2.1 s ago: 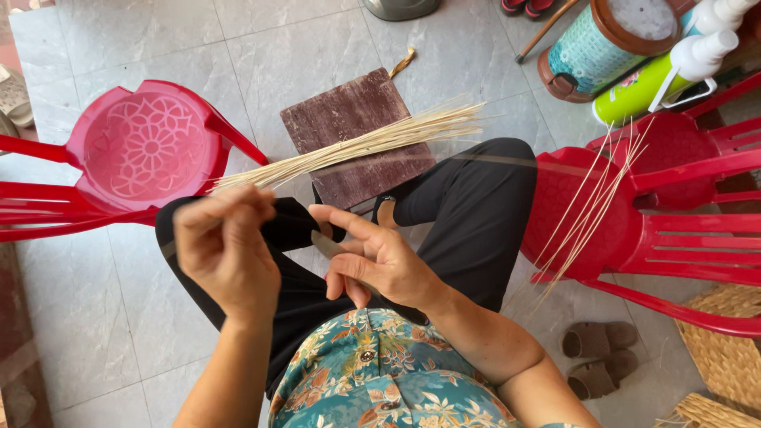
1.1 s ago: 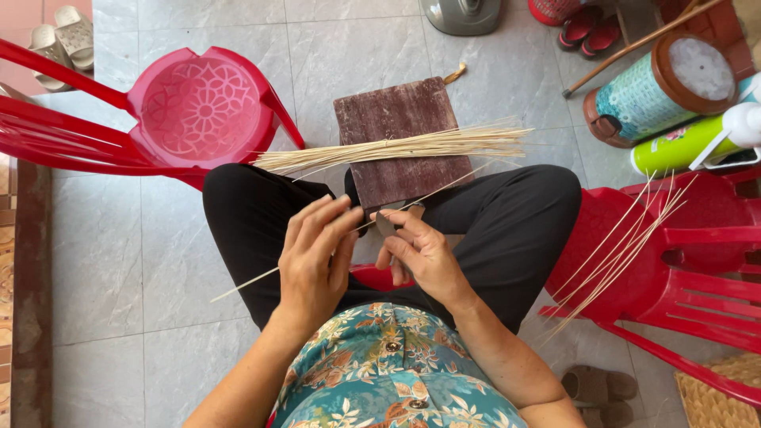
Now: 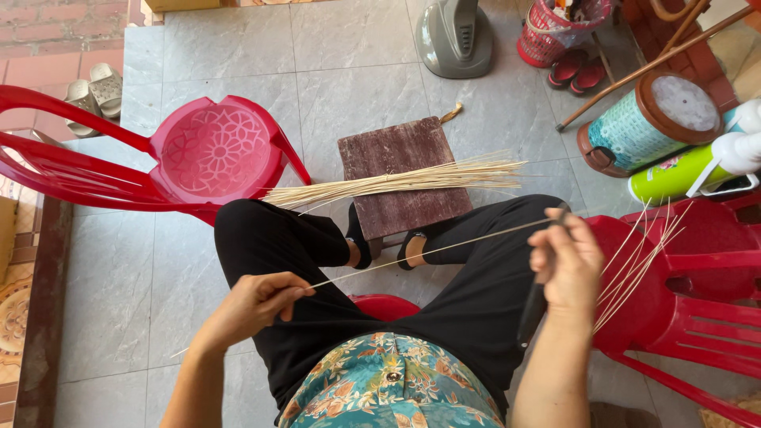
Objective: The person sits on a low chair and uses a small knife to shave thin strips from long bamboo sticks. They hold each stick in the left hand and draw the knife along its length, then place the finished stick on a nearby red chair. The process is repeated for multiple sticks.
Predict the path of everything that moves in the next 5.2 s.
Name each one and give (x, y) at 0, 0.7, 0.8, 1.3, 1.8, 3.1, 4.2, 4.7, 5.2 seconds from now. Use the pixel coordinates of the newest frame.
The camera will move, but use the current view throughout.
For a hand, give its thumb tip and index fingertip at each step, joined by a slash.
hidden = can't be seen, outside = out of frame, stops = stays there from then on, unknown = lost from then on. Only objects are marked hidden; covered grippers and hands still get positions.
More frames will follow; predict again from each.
small knife with black handle: (541, 283) (444, 260) (457, 264) (662, 330) (597, 363) (488, 235) (468, 235) (425, 231) (422, 231)
thin bamboo stick: (363, 271) (410, 182) (439, 214) (661, 287) (617, 306) hidden hidden hidden hidden
thin bamboo stick: hidden hidden hidden hidden hidden hidden (443, 147) (428, 129) (401, 147)
left hand: (300, 287)/(309, 291) (413, 209)/(422, 205) (440, 208)/(449, 204) (407, 200)/(413, 196) (355, 189)/(354, 183) (375, 185)/(373, 184) (394, 151)/(393, 150) (392, 138)/(393, 139) (278, 63)/(282, 68)
right hand: (556, 226)/(553, 211) (431, 260)/(423, 244) (437, 261)/(433, 250) (667, 281)/(662, 284) (585, 334)/(587, 340) (488, 189)/(475, 191) (456, 192)/(449, 186) (419, 193)/(412, 188) (419, 194)/(414, 190)

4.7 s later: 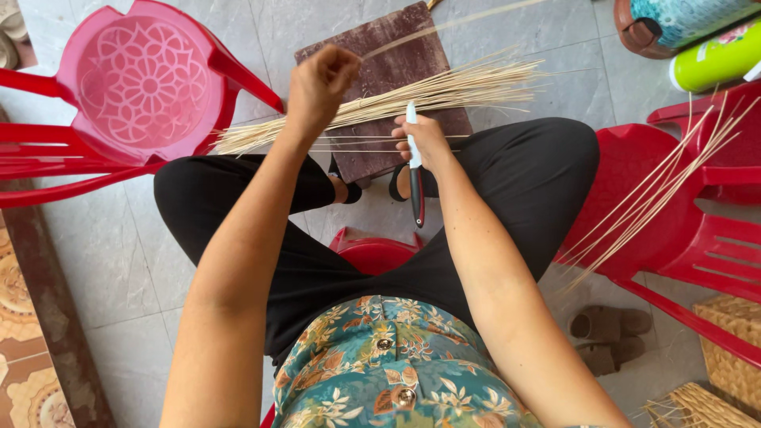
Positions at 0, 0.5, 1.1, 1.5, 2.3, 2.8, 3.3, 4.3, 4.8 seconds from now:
small knife with black handle: (415, 165) (412, 165) (428, 161) (407, 228) (499, 188) (413, 228) (467, 207) (431, 223) (554, 199)
thin bamboo stick: (404, 39) (369, 73) (326, 116) (384, 165) (335, 222) (361, 182) (370, 200) (394, 180) (356, 218)
left hand: (358, 59)/(359, 61) outside (298, 175)/(310, 177) (332, 223)/(349, 232) (274, 257)/(287, 259) (307, 229)/(320, 229) (303, 245)/(314, 248) (330, 231)/(339, 233) (302, 245)/(303, 239)
right hand: (403, 121)/(395, 115) (404, 121)/(398, 115) (418, 113)/(403, 101) (376, 195)/(358, 179) (505, 137)/(500, 115) (401, 210)/(387, 173) (457, 157)/(451, 136) (410, 189)/(399, 168) (584, 135)/(585, 117)

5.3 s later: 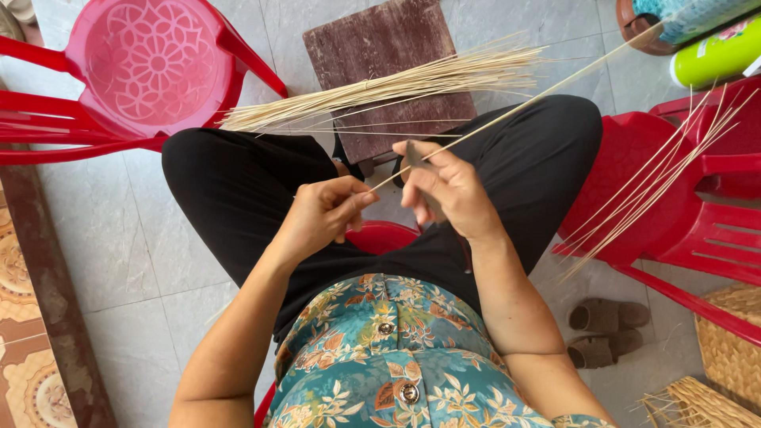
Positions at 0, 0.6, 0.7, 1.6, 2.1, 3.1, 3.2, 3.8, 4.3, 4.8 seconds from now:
small knife with black handle: (435, 207) (500, 185) (501, 181) (495, 182) (477, 195) (424, 231) (443, 224) (472, 214) (470, 202) (507, 208)
thin bamboo stick: (458, 140) (540, 126) (541, 124) (484, 137) (416, 162) (360, 202) (357, 205) (315, 192) (349, 206) (327, 192)
left hand: (365, 195)/(371, 201) (357, 114)/(355, 111) (359, 108)/(356, 109) (453, 159)/(459, 160) (353, 204)/(360, 188) (337, 223)/(339, 214) (331, 226)/(332, 217) (294, 222)/(301, 217) (316, 229)/(322, 224) (294, 222)/(302, 217)
right hand: (416, 176)/(401, 152) (497, 137)/(481, 132) (496, 138)/(479, 133) (489, 136)/(472, 130) (477, 148)/(458, 128) (402, 184)/(390, 167) (427, 169)/(417, 152) (459, 169)/(447, 138) (460, 155)/(451, 137) (507, 157)/(501, 125)

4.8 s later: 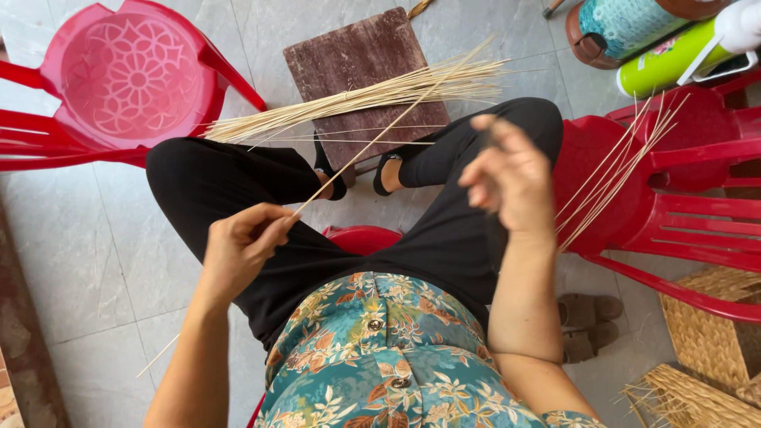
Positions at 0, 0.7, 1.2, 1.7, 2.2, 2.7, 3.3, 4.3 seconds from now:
small knife with black handle: (492, 200) (503, 188) (393, 224) (434, 213) (481, 190) (416, 212) (431, 205) (449, 196)
thin bamboo stick: (319, 193) (318, 213) (369, 185) (455, 134) (457, 141) (417, 146) (424, 143) (412, 151)
left hand: (287, 222)/(295, 218) (291, 228)/(297, 228) (343, 207)/(347, 204) (336, 205)/(338, 204) (323, 218)/(326, 218) (349, 201)/(351, 195) (336, 209)/(337, 206) (338, 204)/(338, 200)
right hand: (489, 151)/(482, 123) (511, 132)/(504, 118) (380, 206)/(364, 184) (412, 173)/(400, 155) (481, 140)/(473, 125) (398, 181)/(383, 163) (413, 169)/(404, 156) (443, 148)/(435, 131)

